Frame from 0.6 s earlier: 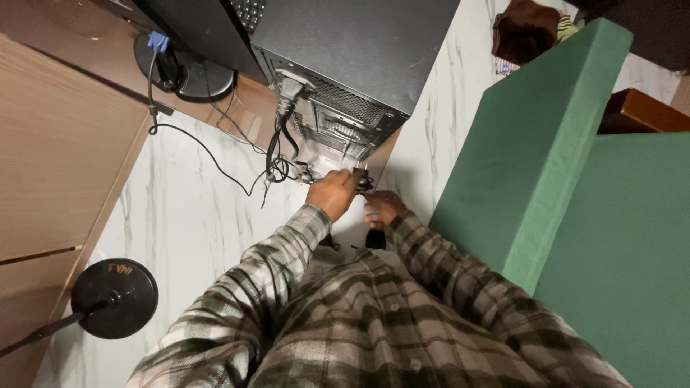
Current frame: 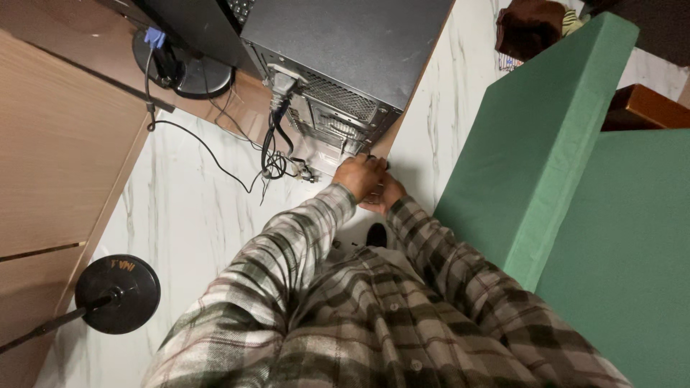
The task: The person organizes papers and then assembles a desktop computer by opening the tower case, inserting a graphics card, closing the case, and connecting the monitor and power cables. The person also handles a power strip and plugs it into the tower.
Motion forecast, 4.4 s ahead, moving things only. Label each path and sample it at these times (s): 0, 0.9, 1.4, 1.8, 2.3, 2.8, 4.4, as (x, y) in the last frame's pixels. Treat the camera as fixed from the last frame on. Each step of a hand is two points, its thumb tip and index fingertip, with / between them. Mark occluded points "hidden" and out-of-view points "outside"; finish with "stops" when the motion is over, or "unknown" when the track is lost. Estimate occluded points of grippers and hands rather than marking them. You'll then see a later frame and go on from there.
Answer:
black power adapter with coiled cable: (376, 164) (362, 166) (360, 168) (356, 166) (358, 163) stops
left hand: (379, 170)/(381, 162) (349, 174)/(346, 158) (340, 163)/(349, 152) (343, 168)/(334, 157) (347, 177)/(330, 171) (349, 211)/(339, 206) (321, 372)/(309, 334)
right hand: (377, 160)/(360, 166) (362, 173)/(374, 175) (367, 178)/(374, 169) (362, 183)/(373, 176) (362, 179)/(377, 146) (387, 194)/(393, 188) unknown

